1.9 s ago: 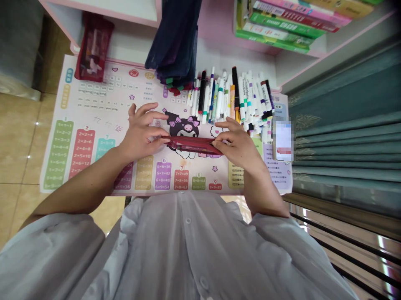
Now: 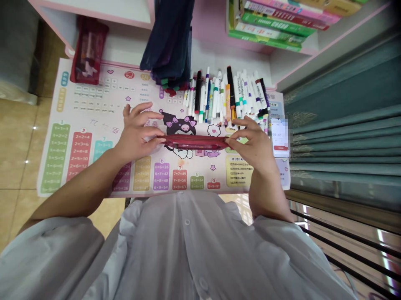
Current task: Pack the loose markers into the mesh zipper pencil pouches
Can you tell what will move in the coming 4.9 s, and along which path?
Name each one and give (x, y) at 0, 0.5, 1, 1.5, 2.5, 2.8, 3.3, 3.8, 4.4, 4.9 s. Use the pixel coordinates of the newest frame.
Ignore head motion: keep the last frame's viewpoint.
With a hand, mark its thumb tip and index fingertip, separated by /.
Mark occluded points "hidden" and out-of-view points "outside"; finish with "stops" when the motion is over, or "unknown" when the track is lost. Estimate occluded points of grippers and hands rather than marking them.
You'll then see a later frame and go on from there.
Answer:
red mesh pencil pouch: (195, 142) (197, 142) (199, 140) (199, 139) (196, 140) (202, 149) (139, 142) (75, 82) (93, 50) (83, 32)
left hand: (166, 136)/(159, 133) (167, 138)/(159, 137) (166, 137)/(158, 136) (166, 137)/(157, 135) (168, 141)/(164, 135) (169, 140)/(163, 143) (86, 135)/(95, 142) (55, 88)/(69, 94) (84, 62)/(93, 70) (100, 52)/(98, 54)
right hand: (228, 139)/(230, 144) (231, 138)/(233, 142) (236, 137)/(239, 141) (239, 136)/(240, 140) (220, 137)/(220, 140) (220, 138)/(218, 143) (191, 138)/(192, 124) (182, 147)/(181, 141) (185, 140)/(182, 136) (185, 140)/(181, 136)

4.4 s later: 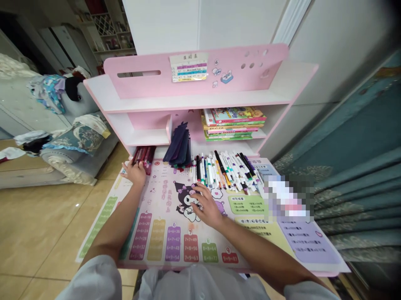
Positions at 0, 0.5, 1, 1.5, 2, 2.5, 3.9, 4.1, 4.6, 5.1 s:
navy mesh pencil pouch: (176, 143) (176, 143) (178, 145) (180, 149) (194, 188) (190, 195) (184, 200) stops
left hand: (141, 162)/(143, 164) (149, 158)/(148, 158) (168, 153)/(166, 158) (161, 161)/(158, 164) (170, 191)/(167, 194) (169, 192)/(165, 195) (208, 194)/(207, 198) (208, 194)/(207, 199) (207, 195)/(205, 200) (205, 195)/(203, 200)
right hand: (193, 202)/(190, 199) (193, 202)/(190, 199) (196, 200)/(192, 198) (201, 194)/(199, 190) (216, 182)/(218, 176) (214, 190)/(213, 190) (215, 197)/(214, 197) stops

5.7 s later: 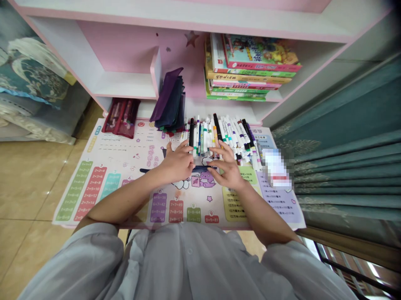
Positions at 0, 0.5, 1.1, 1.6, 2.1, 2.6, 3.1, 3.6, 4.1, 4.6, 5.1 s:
navy mesh pencil pouch: (175, 170) (178, 170) (182, 169) (185, 168) (185, 167) (184, 166) (185, 165) (185, 163) stops
left hand: (192, 164)/(190, 171) (191, 165)/(188, 171) (188, 164)/(184, 171) (184, 163)/(181, 169) (181, 162)/(177, 168) (179, 161)/(173, 168) (175, 161)/(170, 166) (170, 157)/(166, 162) (165, 155)/(161, 159) (161, 154)/(158, 158) (158, 153)/(155, 157)
right hand: (210, 167)/(208, 167) (212, 168)/(211, 169) (212, 168)/(212, 168) (214, 166)/(214, 167) (215, 165)/(215, 166) (216, 165)/(216, 165) stops

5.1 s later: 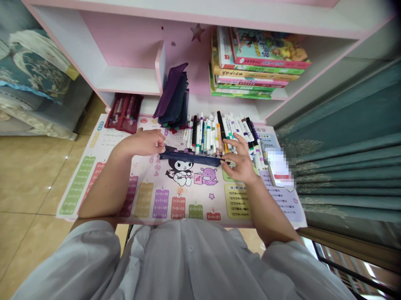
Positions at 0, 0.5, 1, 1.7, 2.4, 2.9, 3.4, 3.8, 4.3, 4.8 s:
navy mesh pencil pouch: (190, 158) (189, 158) (189, 158) (189, 157) (180, 182) (170, 184) (176, 174) (174, 173) (176, 169) (175, 167)
left hand: (162, 150)/(158, 153) (159, 149)/(156, 153) (157, 148)/(156, 151) (157, 150)/(153, 152) (182, 174)/(173, 177) (172, 176)/(164, 182) (172, 169)/(169, 178) (172, 169)/(168, 177) (173, 164)/(169, 174) (172, 162)/(169, 172)
right hand: (222, 161)/(221, 162) (220, 162)/(221, 162) (221, 161)/(221, 162) (221, 162)/(220, 162) (215, 162)/(211, 162) (200, 160)/(197, 156) (178, 173)/(186, 176) (191, 166)/(191, 171) (204, 143)/(209, 146) (206, 144)/(209, 148)

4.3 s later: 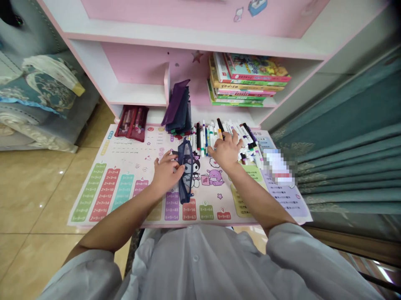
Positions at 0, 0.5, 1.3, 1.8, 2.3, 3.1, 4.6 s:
right hand: (209, 146)/(213, 149) (211, 147)/(214, 151) (191, 173)/(193, 177) (186, 172)/(187, 172) (215, 150)/(220, 149) (218, 150)/(219, 155) (187, 169)/(185, 168)

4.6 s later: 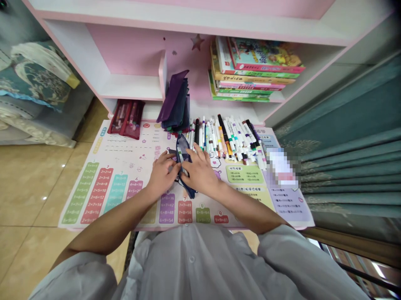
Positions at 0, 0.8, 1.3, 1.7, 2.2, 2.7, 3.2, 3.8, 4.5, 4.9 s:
light green marker: hidden hidden (198, 141) (183, 158) (184, 160) (185, 162) (185, 162) (185, 162) hidden hidden
orange-capped marker: hidden hidden hidden (222, 138) (222, 138) (222, 138) (223, 138) (206, 143) (181, 156) (184, 157)
right hand: (182, 171)/(181, 168) (205, 147)/(210, 148) (199, 154)/(203, 162) (186, 167)/(190, 175) (184, 168)/(185, 168) (223, 140)/(226, 145) (225, 146)/(226, 151) (207, 156)/(211, 163) (185, 167)/(187, 170) (183, 166)/(183, 165)

